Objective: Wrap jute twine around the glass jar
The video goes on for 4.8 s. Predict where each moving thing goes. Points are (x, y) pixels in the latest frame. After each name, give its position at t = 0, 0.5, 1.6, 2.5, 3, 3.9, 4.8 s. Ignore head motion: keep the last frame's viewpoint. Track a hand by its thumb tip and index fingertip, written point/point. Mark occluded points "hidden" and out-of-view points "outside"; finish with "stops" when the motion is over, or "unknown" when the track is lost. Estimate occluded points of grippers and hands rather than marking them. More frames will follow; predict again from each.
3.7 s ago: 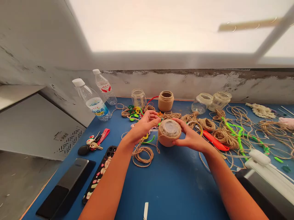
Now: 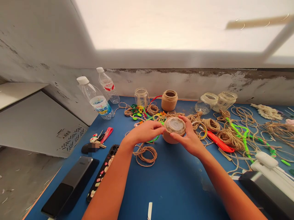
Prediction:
left hand: (166, 129)/(162, 136) (165, 127)/(160, 134) (169, 131)/(164, 138) (168, 134)/(163, 139) (169, 137)/(164, 143) (166, 123)/(162, 107) (167, 132)/(166, 134)
right hand: (171, 134)/(177, 117) (171, 134)/(177, 118) (180, 134)/(184, 116) (174, 134)/(181, 117) (174, 134)/(180, 117) (173, 133)/(177, 116) (179, 132)/(187, 111)

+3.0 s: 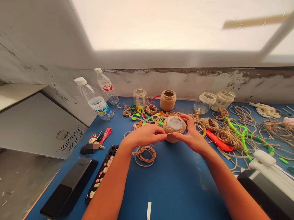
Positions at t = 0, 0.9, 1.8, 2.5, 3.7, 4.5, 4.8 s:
left hand: (167, 136)/(163, 143) (164, 122)/(160, 107) (166, 131)/(165, 134) (167, 128)/(166, 132) (175, 131)/(169, 119) (175, 131)/(173, 117) (175, 131)/(172, 117)
right hand: (173, 133)/(179, 117) (171, 133)/(176, 116) (177, 132)/(186, 110) (178, 133)/(183, 114) (179, 133)/(180, 115) stops

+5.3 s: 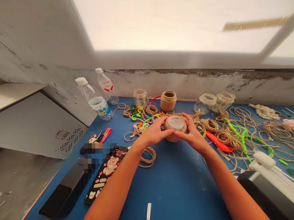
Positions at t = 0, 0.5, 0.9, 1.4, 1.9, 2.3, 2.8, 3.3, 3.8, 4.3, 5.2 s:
left hand: (174, 131)/(172, 118) (172, 136)/(172, 122) (164, 130)/(163, 132) (170, 135)/(166, 137) (171, 130)/(165, 135) (171, 130)/(167, 132) (169, 131)/(166, 133) (169, 131)/(167, 133) (169, 131)/(167, 133) (170, 132)/(167, 134) (169, 134)/(165, 135)

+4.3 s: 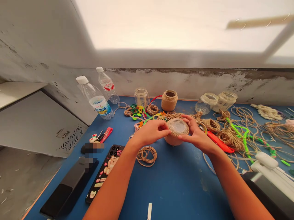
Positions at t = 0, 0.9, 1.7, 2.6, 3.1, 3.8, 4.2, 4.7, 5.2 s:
left hand: (171, 132)/(168, 134) (170, 134)/(166, 135) (176, 134)/(166, 136) (174, 135)/(167, 131) (172, 135)/(168, 129) (172, 132)/(167, 132) (171, 133)/(167, 129) (171, 130)/(169, 127) (167, 128)/(168, 127)

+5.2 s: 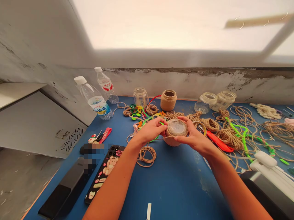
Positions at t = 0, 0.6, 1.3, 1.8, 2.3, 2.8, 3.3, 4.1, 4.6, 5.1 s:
left hand: (166, 127)/(167, 127) (167, 128)/(167, 127) (165, 131)/(164, 127) (169, 141)/(165, 143) (166, 131)/(161, 135) (165, 131)/(162, 134) (167, 135)/(165, 138) (167, 136)/(166, 140) (168, 144)/(167, 148) (166, 144)/(165, 148)
right hand: (174, 137)/(176, 118) (173, 137)/(176, 118) (173, 137)/(176, 118) (174, 137)/(176, 118) (174, 137)/(176, 118) (175, 137)/(179, 119) (178, 137)/(177, 118) (178, 128)/(175, 116) (181, 127)/(175, 116) (185, 136)/(176, 118)

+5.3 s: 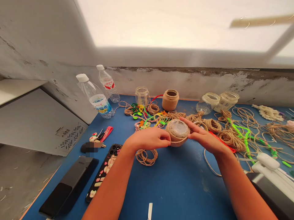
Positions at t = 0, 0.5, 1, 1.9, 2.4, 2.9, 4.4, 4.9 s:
left hand: (168, 143)/(168, 148) (168, 141)/(164, 145) (173, 141)/(166, 143) (172, 141)/(167, 143) (171, 134)/(166, 138) (170, 134)/(166, 137) (168, 133)/(164, 135) (179, 138)/(174, 113)
right hand: (187, 137)/(178, 118) (183, 136)/(178, 118) (182, 137)/(178, 118) (178, 137)/(178, 118) (176, 137)/(177, 118) (175, 137)/(177, 118) (173, 133)/(176, 118) (173, 132)/(176, 118)

